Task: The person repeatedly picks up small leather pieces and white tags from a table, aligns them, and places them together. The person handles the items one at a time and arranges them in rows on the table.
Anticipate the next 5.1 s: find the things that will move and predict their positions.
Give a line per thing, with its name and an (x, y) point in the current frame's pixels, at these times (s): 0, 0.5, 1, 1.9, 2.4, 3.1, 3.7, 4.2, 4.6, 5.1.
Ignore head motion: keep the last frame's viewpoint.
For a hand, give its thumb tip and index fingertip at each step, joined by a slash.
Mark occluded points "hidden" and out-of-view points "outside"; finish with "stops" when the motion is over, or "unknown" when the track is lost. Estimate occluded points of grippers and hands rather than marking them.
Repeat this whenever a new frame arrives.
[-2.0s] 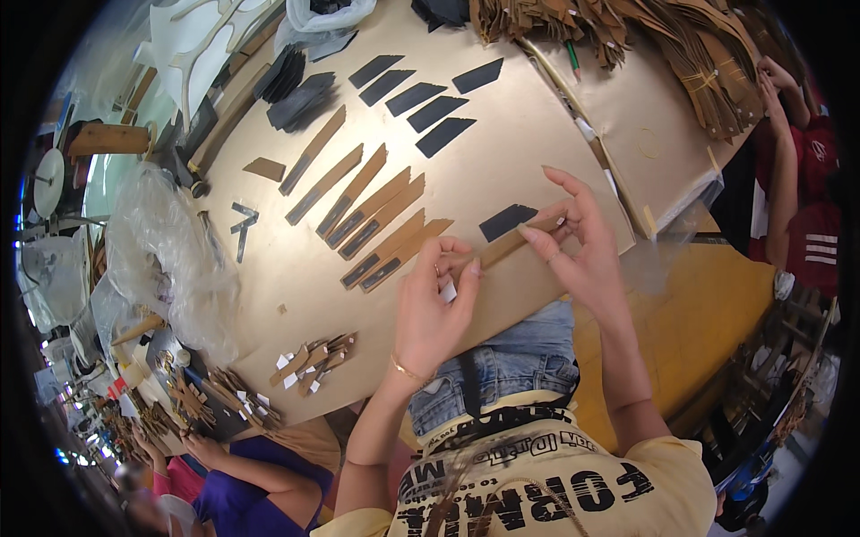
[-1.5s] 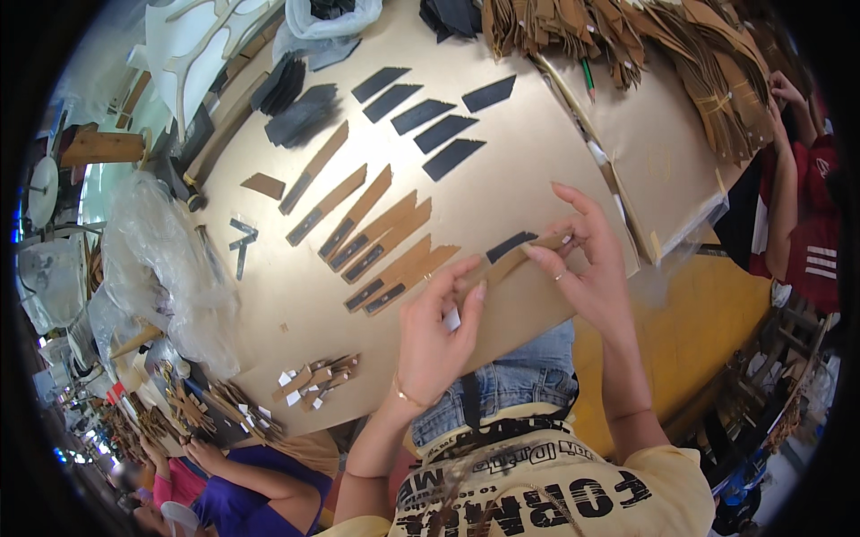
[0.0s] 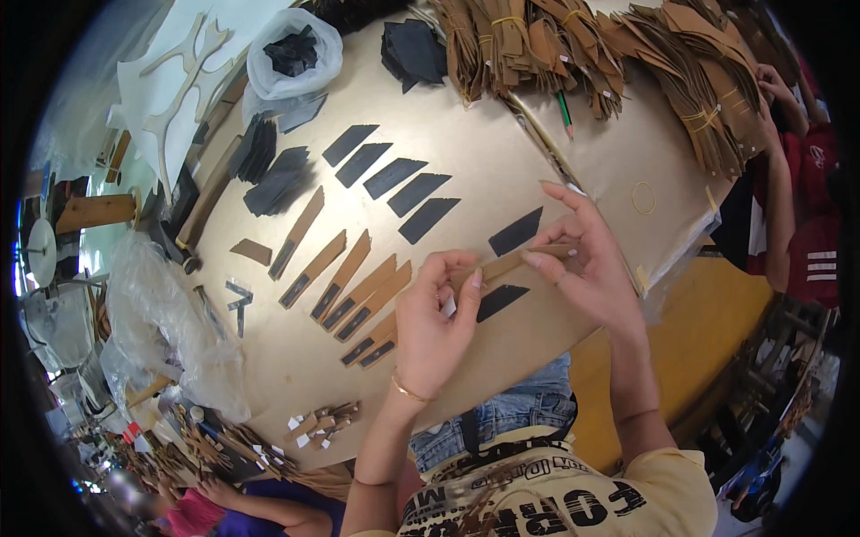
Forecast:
brown leather strip: (508, 264) (505, 247) (507, 245) (498, 258) (513, 236) (512, 233) (517, 226) (513, 223) (517, 218) (515, 214)
white backing paper scrap: (449, 306) (461, 300) hidden hidden hidden hidden (457, 276) (463, 269) (478, 265) (453, 261)
left hand: (476, 277)/(472, 261) (476, 268)/(485, 250) (479, 276)/(491, 249) (478, 286)/(484, 246) (482, 278)/(488, 248) (481, 274)/(487, 249) (484, 245)/(474, 232) (488, 244)/(483, 238) (494, 249)/(487, 247) (473, 247)/(475, 232)
right hand: (530, 258)/(545, 185) (528, 240)/(543, 170) (526, 237)/(544, 174) (518, 278)/(511, 249) (545, 222)/(565, 180) (549, 227)/(538, 200) (500, 275)/(493, 234) (510, 240)/(513, 230) (515, 236)/(518, 232) (513, 228)/(516, 224)

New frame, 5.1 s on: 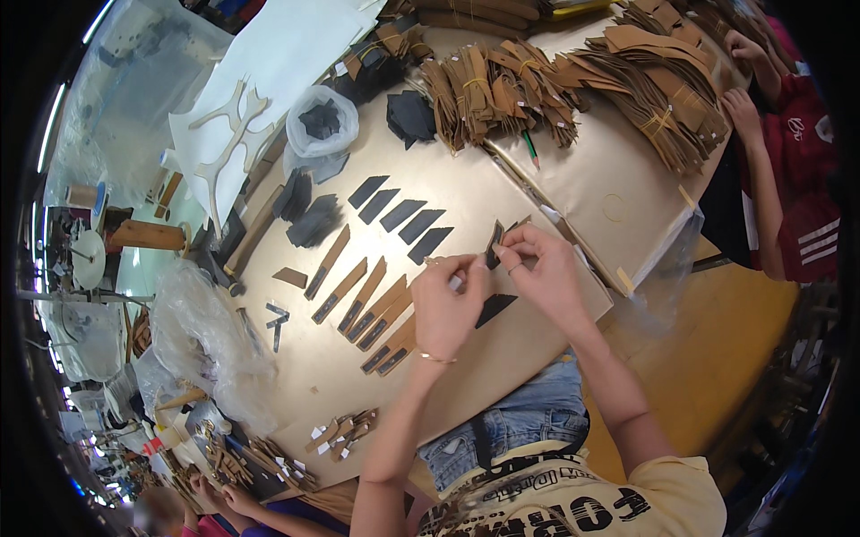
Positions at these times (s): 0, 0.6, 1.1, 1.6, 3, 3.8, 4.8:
brown leather strip: (503, 238) (502, 237) (503, 235) (501, 235) (494, 242) (329, 417) (326, 419)
left hand: (470, 268)/(473, 257) (477, 255)/(469, 249) (476, 253)/(472, 257) (480, 252)/(480, 262) outside (224, 349)/(216, 348) (235, 392)/(228, 373)
right hand: (500, 248)/(505, 246) (501, 248)/(505, 248) (502, 247)/(504, 245) (498, 248)/(504, 245) (526, 222)/(523, 205) (355, 399)/(339, 380) (466, 335)/(459, 319)

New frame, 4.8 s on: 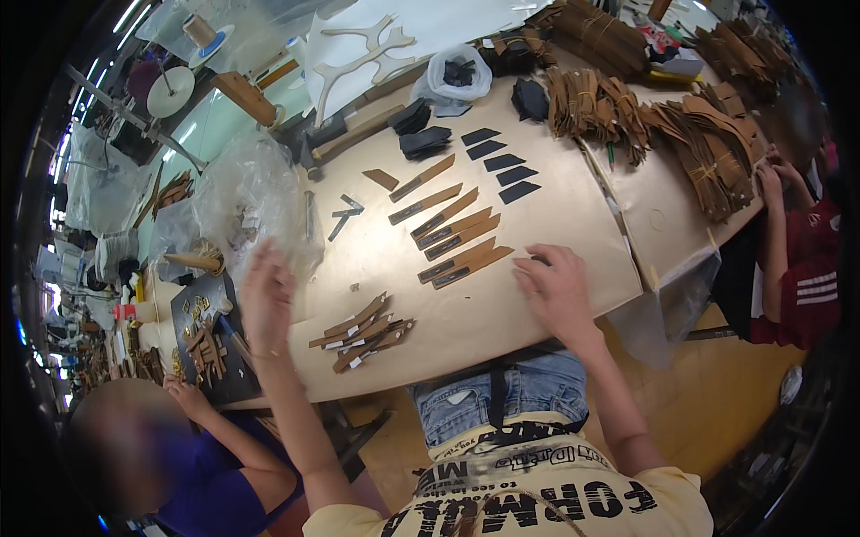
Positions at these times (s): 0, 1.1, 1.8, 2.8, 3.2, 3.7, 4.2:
brown leather strip: (473, 267) (527, 313) (504, 285) (520, 262) (493, 245) (552, 277) (512, 254)
left hand: (268, 262)/(269, 243) (505, 317)/(514, 305) (494, 303)/(497, 303) (497, 288)/(499, 286) (476, 281)/(479, 274) (527, 302)/(528, 299) (489, 294)/(493, 287)
right hand: (522, 279)/(522, 262) (552, 329)/(541, 319) (551, 291)/(553, 257) (546, 255)/(547, 220) (560, 217)/(562, 192) (565, 284)/(566, 251) (514, 159)/(512, 145)

